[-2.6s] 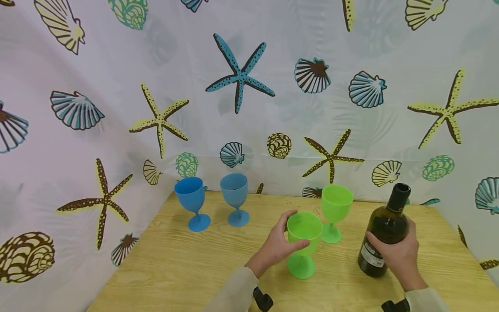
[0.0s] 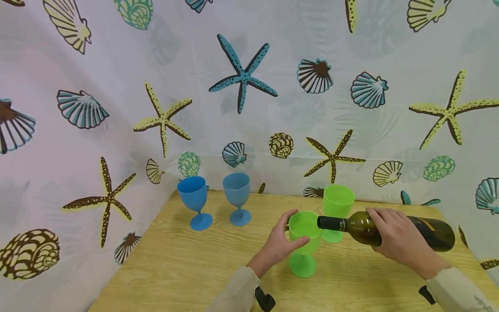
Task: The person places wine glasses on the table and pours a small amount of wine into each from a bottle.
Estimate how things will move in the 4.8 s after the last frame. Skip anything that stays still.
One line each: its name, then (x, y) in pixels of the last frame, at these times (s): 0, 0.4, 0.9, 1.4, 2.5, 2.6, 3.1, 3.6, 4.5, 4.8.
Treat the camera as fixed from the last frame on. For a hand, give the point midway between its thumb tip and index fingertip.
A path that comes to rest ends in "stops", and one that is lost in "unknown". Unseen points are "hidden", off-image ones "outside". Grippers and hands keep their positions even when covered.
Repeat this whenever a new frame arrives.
dark green wine bottle: (388, 230) (389, 228) (390, 225) (390, 222) (391, 218) stops

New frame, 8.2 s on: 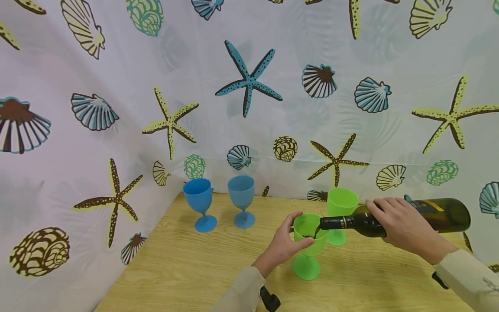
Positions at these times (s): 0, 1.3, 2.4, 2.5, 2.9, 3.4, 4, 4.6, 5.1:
dark green wine bottle: (395, 219) (396, 219) (395, 218) (396, 218) (396, 218) (395, 218) (395, 217) (395, 224) (394, 230)

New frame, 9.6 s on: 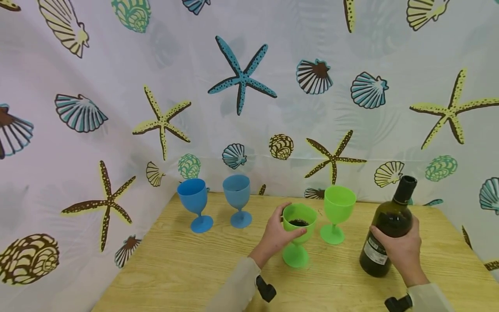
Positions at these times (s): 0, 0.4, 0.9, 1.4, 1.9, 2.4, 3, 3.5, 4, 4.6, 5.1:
green plastic wine glass: (298, 232) (291, 220) (287, 212) (287, 206) stops
left hand: (280, 208) (273, 198) (270, 191) (269, 186) (268, 185) (269, 178) (301, 181) (315, 191) (316, 191) (316, 191) (314, 196)

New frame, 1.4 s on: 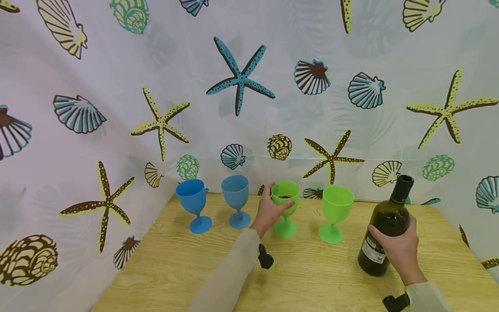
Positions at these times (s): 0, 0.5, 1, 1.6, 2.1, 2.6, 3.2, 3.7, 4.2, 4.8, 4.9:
green plastic wine glass: (336, 212) (336, 212) (336, 212) (336, 212) (336, 212) (336, 212) (336, 212) (334, 216) (327, 223) (318, 229) (317, 230)
left hand: (267, 186) (267, 185) (267, 178) (300, 181) (314, 191) (315, 191) (314, 191) (313, 196) (307, 201) (298, 205) (297, 206)

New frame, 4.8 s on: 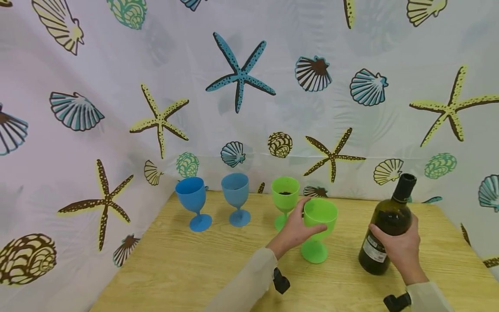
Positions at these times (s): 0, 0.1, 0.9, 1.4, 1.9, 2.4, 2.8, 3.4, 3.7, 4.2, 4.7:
dark green wine bottle: (387, 228) (387, 228) (387, 228) (386, 230) (382, 232) (374, 233) (378, 236) (382, 234) (383, 232) (384, 230) (383, 224)
green plastic wine glass: (319, 228) (317, 229) (306, 234) (301, 237) stops
left hand: (299, 203) (297, 205) (285, 209) (281, 212) stops
right hand: (360, 209) (361, 209) (360, 209) (359, 211) (352, 214) (343, 220) (340, 222) (339, 220) (340, 221) (338, 219) (337, 215)

